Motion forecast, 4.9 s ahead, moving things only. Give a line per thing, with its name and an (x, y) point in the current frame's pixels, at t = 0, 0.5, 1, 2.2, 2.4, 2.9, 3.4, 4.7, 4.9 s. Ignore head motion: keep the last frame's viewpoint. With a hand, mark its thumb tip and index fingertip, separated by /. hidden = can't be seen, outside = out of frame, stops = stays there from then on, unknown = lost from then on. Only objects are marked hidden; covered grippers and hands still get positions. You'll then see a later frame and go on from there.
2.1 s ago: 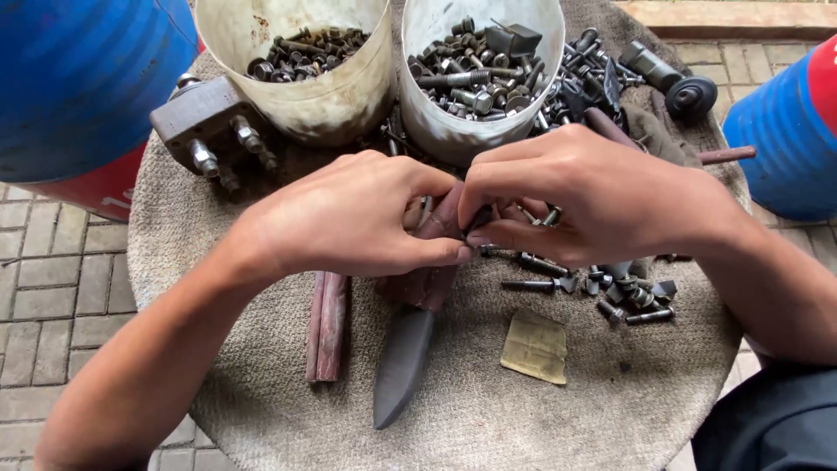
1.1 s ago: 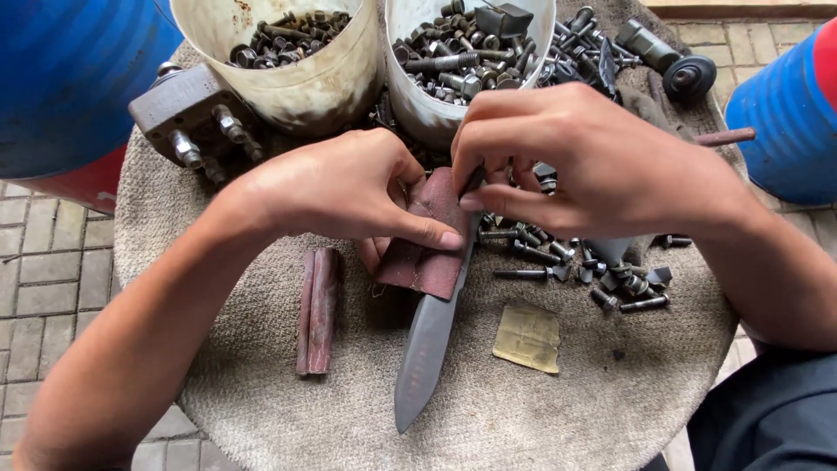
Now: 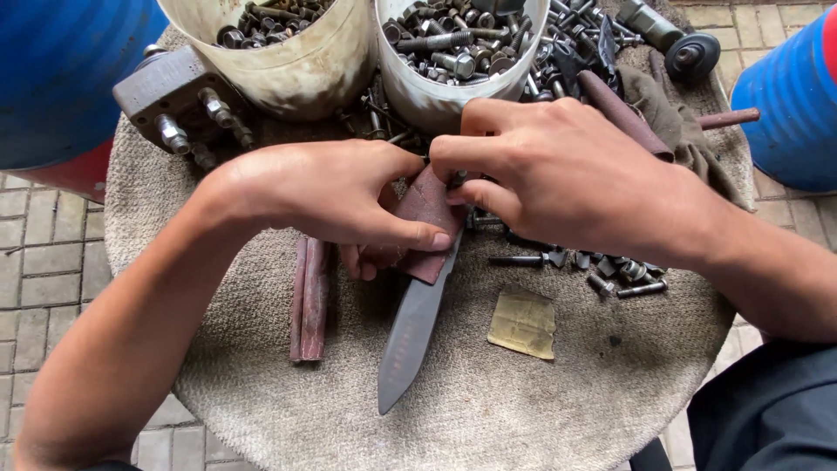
dark steel bolt: (458, 181) (465, 177) (472, 180) (458, 206) (456, 213) (459, 203) (479, 177) (470, 165) (462, 182)
left hand: (445, 245)/(413, 235) (444, 240)/(421, 229) (442, 246)/(419, 239) (445, 250)/(401, 262) (444, 251)/(391, 260) (440, 227)/(386, 242) (448, 234)/(386, 241) (442, 232)/(383, 263) (438, 234)/(381, 257)
right hand: (461, 197)/(452, 179) (464, 192)/(456, 177) (452, 214)/(455, 192) (444, 225)/(452, 200) (446, 229)/(442, 213) (452, 220)/(442, 208) (469, 197)/(462, 181) (454, 173)/(464, 166) (452, 196)/(459, 190)

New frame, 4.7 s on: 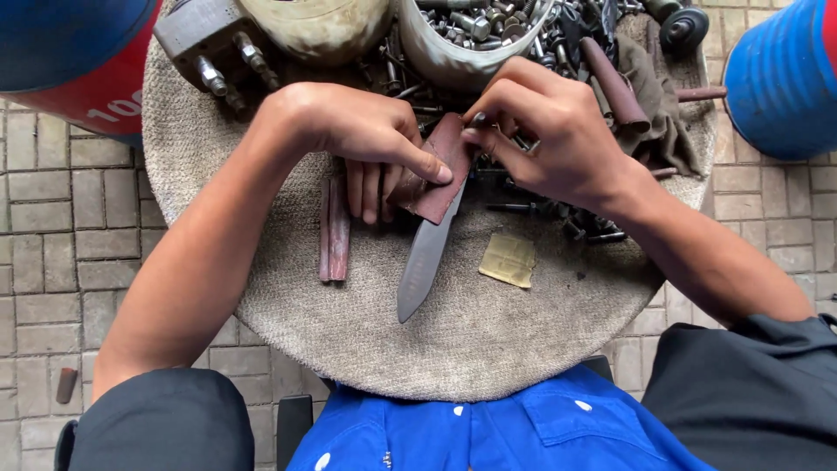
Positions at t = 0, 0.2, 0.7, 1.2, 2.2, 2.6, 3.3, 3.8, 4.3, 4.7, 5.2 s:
dark steel bolt: (479, 120) (470, 135) (463, 157) (456, 173) (480, 124) (457, 183) (476, 127) (456, 168) (467, 136) (467, 132) (466, 150)
left hand: (449, 178)/(398, 202) (446, 179)/(396, 197) (440, 191)/(399, 203) (431, 191)/(392, 196) (431, 194)/(398, 191) (426, 195)/(396, 190) (431, 196)/(397, 189) (429, 194)/(397, 189) (431, 206)/(396, 197) stops
right hand: (464, 126)/(474, 122) (461, 147)/(468, 143) (455, 169)/(456, 159) (447, 174)/(451, 174) (468, 130)/(476, 126) (449, 186)/(459, 185) (464, 137)/(476, 132) (454, 178)/(461, 172) (463, 143)/(457, 131) (457, 131)/(451, 125) (460, 150)/(462, 147)

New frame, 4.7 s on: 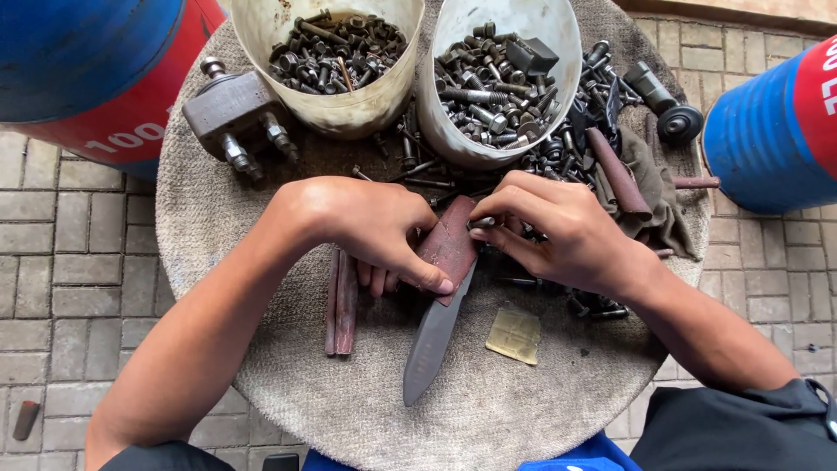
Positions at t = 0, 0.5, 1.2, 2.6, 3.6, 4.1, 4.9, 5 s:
reddish-brown folded sandpaper: (447, 249) (447, 247) (452, 248) (447, 247) (451, 251) (453, 252) (435, 288) (435, 290)
dark steel bolt: (483, 224) (481, 239) (488, 227) (474, 253) (493, 215) (498, 210) (493, 250) (485, 243)
left hand: (444, 296)/(408, 279) (444, 291)/(408, 277) (444, 292)/(408, 276) (449, 299)/(407, 277) (447, 299)/(406, 279) (449, 301)/(408, 279) (420, 323)/(397, 285) (420, 319)/(395, 289)
right hand: (472, 220)/(467, 216) (475, 238)/(477, 237) (475, 229)/(485, 233) (466, 259)/(477, 270) (478, 237)/(483, 240) (489, 212)/(495, 213) (478, 251)/(475, 256) (472, 246)/(477, 248)

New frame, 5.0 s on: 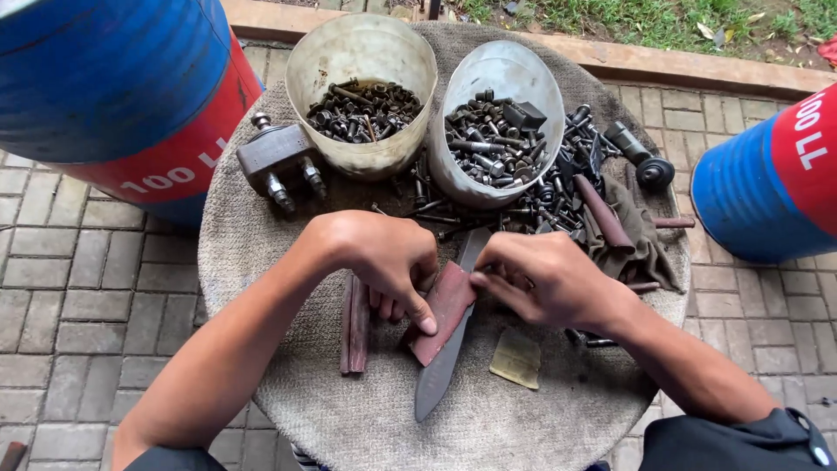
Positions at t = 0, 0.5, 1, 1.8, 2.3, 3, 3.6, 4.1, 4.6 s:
reddish-brown folded sandpaper: (442, 311) (438, 321) (461, 270) (466, 275) stops
grey knife-shaped blade: (451, 338) (455, 334) (460, 321) (449, 325) stops
dark steel bolt: (487, 270) (497, 279) (517, 249) (501, 262) (481, 285) (495, 249) (490, 256) stops
left hand: (429, 336)/(406, 311) (453, 326)/(413, 313) (488, 259)/(458, 238) (483, 266)/(458, 257) (477, 259)/(451, 268) (460, 299)/(433, 305) (471, 301)/(434, 330) (465, 300)/(413, 320) (465, 298)/(414, 316)
right hand: (475, 272)/(479, 273) (486, 279)/(485, 283) (505, 248)/(504, 249) (489, 259)/(485, 261) (473, 284)/(470, 286) (487, 250)/(487, 247) (481, 258)/(475, 256) (478, 256)/(474, 255) (473, 254)/(469, 252)

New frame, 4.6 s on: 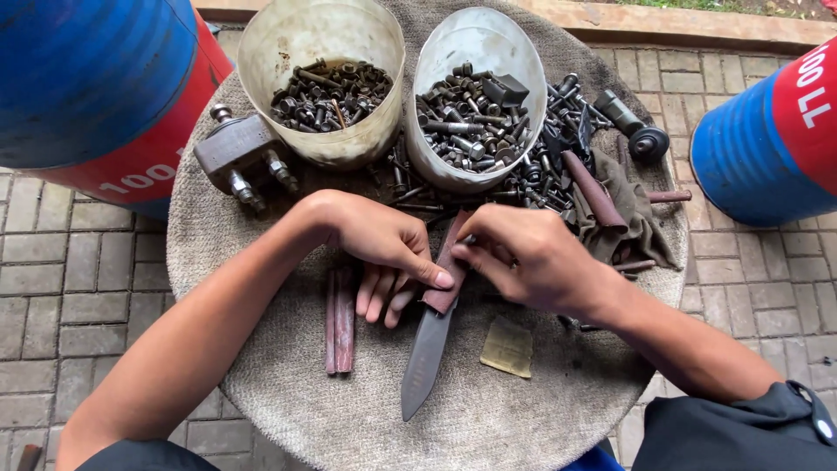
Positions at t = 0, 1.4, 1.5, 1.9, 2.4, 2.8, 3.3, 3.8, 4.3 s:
dark steel bolt: (468, 241) (466, 242) (477, 215) (465, 243) (463, 244) (474, 215) (479, 209) stops
right hand: (455, 242)/(450, 241) (459, 248)/(454, 240) (469, 225)/(467, 215) (456, 247)/(449, 241) (456, 250)/(448, 242) (470, 225)/(465, 216) (472, 219)/(467, 212) (469, 224)/(467, 217) (473, 221)/(473, 214)

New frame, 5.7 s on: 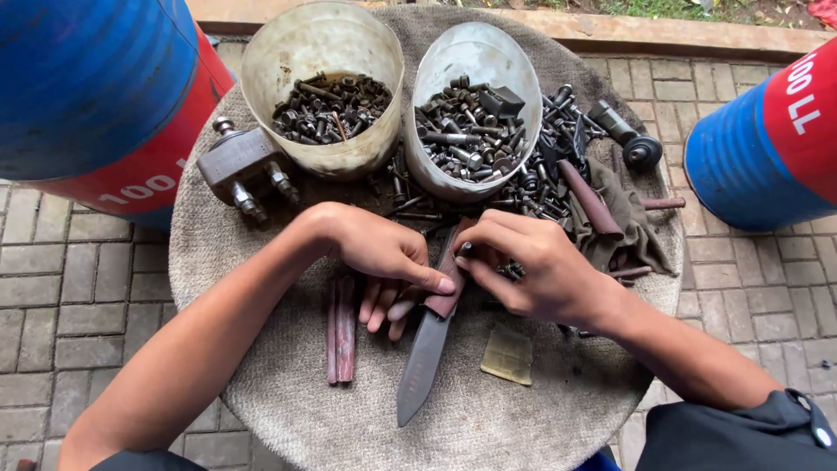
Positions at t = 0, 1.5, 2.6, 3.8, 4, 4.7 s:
dark steel bolt: (467, 249) (471, 247) (478, 221) (469, 240) (467, 244) (474, 234)
right hand: (463, 255)/(456, 249) (465, 253)/(458, 247) (472, 231)/(470, 224) (464, 250)/(457, 244) (464, 245)/(458, 241) (467, 244)/(462, 239)

